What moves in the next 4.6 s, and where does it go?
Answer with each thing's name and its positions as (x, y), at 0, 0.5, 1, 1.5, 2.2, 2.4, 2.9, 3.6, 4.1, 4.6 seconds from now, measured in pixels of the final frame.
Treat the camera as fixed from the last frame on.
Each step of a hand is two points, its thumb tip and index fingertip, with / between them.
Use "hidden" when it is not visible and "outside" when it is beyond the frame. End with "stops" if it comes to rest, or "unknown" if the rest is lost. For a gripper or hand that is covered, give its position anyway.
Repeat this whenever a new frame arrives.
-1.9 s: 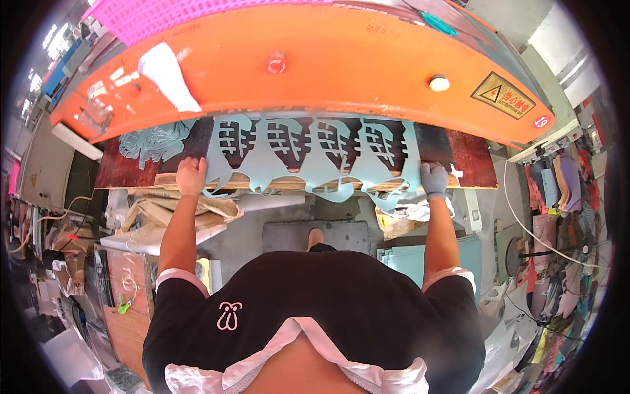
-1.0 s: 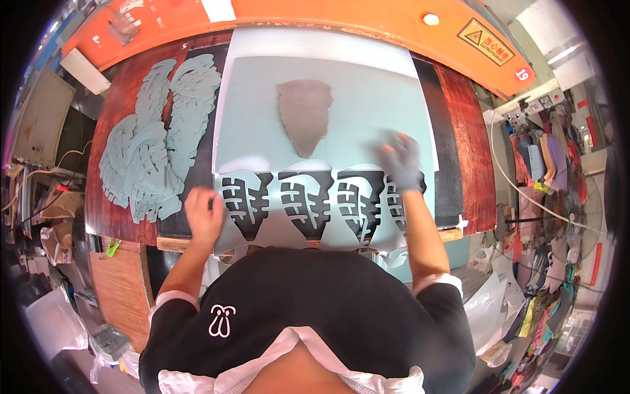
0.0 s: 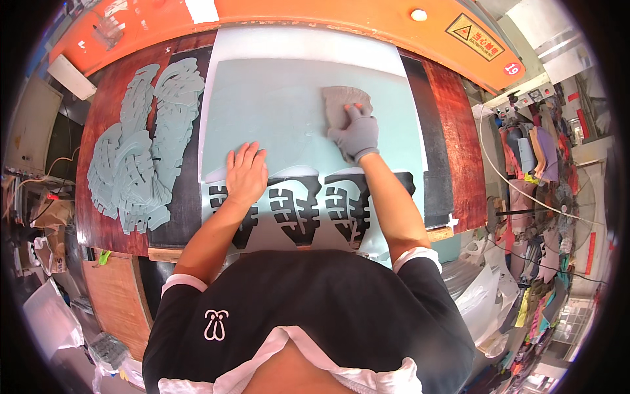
red wooden sliding press table with black mat: (285, 146) (285, 146) (285, 146) (301, 144) (307, 180) (303, 180) (290, 167) (213, 206) (250, 180) (250, 180)
brown shield-shaped cutting die: (346, 116) (344, 110) (346, 109) (346, 109) (346, 109) (346, 109) (346, 109) (346, 109) (275, 154) (276, 147)
light teal sheet with cutouts: (309, 156) (309, 156) (309, 156) (309, 140) (307, 184) (304, 185) (300, 171) (257, 199) (264, 191) (264, 191)
left hand: (262, 165)/(263, 151) (262, 163)/(262, 149) (231, 224)/(230, 216) (202, 215)/(196, 216) (190, 215)/(188, 221) (187, 215)/(185, 220) (195, 220)/(187, 228) (171, 341)/(172, 348) (172, 308)/(158, 303) (260, 222)/(253, 201)
right hand: (334, 130)/(350, 108) (326, 133)/(343, 108) (406, 190)/(424, 179) (418, 200)/(425, 197) (423, 194)/(424, 193) (418, 183)/(419, 188) (420, 190)/(420, 195) (415, 250)/(416, 247) (292, 191)/(312, 155) (265, 172)/(283, 127)

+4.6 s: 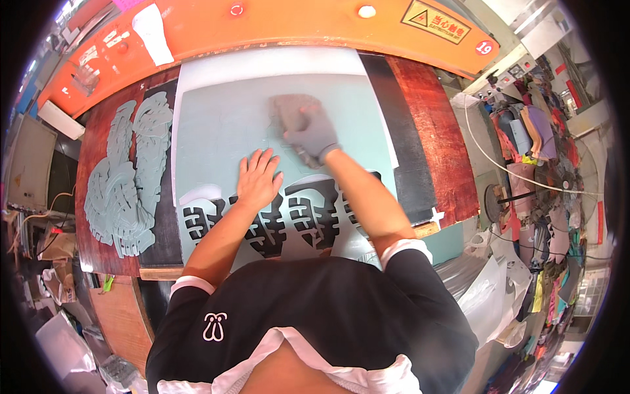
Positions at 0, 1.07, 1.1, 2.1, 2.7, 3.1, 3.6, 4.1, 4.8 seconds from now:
red wooden sliding press table with black mat: (276, 158) (276, 158) (276, 158) (276, 158) (283, 154) (286, 150) (289, 157) (289, 188) (291, 175)
brown shield-shaped cutting die: (298, 123) (347, 121) (346, 120) (349, 119) (351, 114) stops
light teal sheet with cutouts: (281, 165) (281, 165) (281, 165) (281, 165) (281, 165) (286, 147) (285, 158) (281, 196) (289, 192)
left hand: (279, 176)/(276, 159) (280, 172)/(277, 154) (280, 171)/(277, 154) (283, 166)/(279, 149) (283, 160)/(281, 146) (280, 155)/(279, 142) (283, 228)/(270, 228) (269, 221)/(262, 225) (263, 209)/(253, 212)
right hand: (288, 136)/(305, 107) (338, 139)/(349, 114) (338, 139)/(349, 114) (344, 130)/(359, 110) (405, 200)/(408, 199) (411, 198)/(414, 202) (407, 185)/(407, 190) (420, 170)/(411, 167) (389, 184)/(389, 185)

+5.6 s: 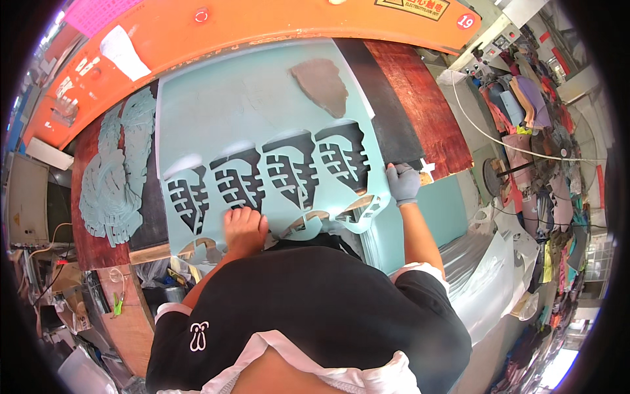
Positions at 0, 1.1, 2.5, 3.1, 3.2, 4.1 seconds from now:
red wooden sliding press table with black mat: (266, 143) (258, 156) stops
brown shield-shaped cutting die: (321, 86) (424, 157) (432, 147) (432, 147) (432, 147) hidden
light teal sheet with cutouts: (266, 146) (283, 183) (272, 195) (256, 183) (254, 182) (268, 183)
light teal slotted cut piece: hidden hidden (203, 186) (213, 143) (229, 112) (284, 51)
left hand: (264, 219)/(257, 221) (271, 204)/(261, 181) (179, 209)/(198, 202) (186, 211)/(205, 206) (188, 213)/(205, 210) (200, 232)/(193, 216)
right hand: (389, 164)/(393, 171) (411, 156)/(424, 139) (286, 192)/(283, 165) (223, 132)/(229, 139) (237, 77)/(238, 92) (294, 17)/(292, 31)

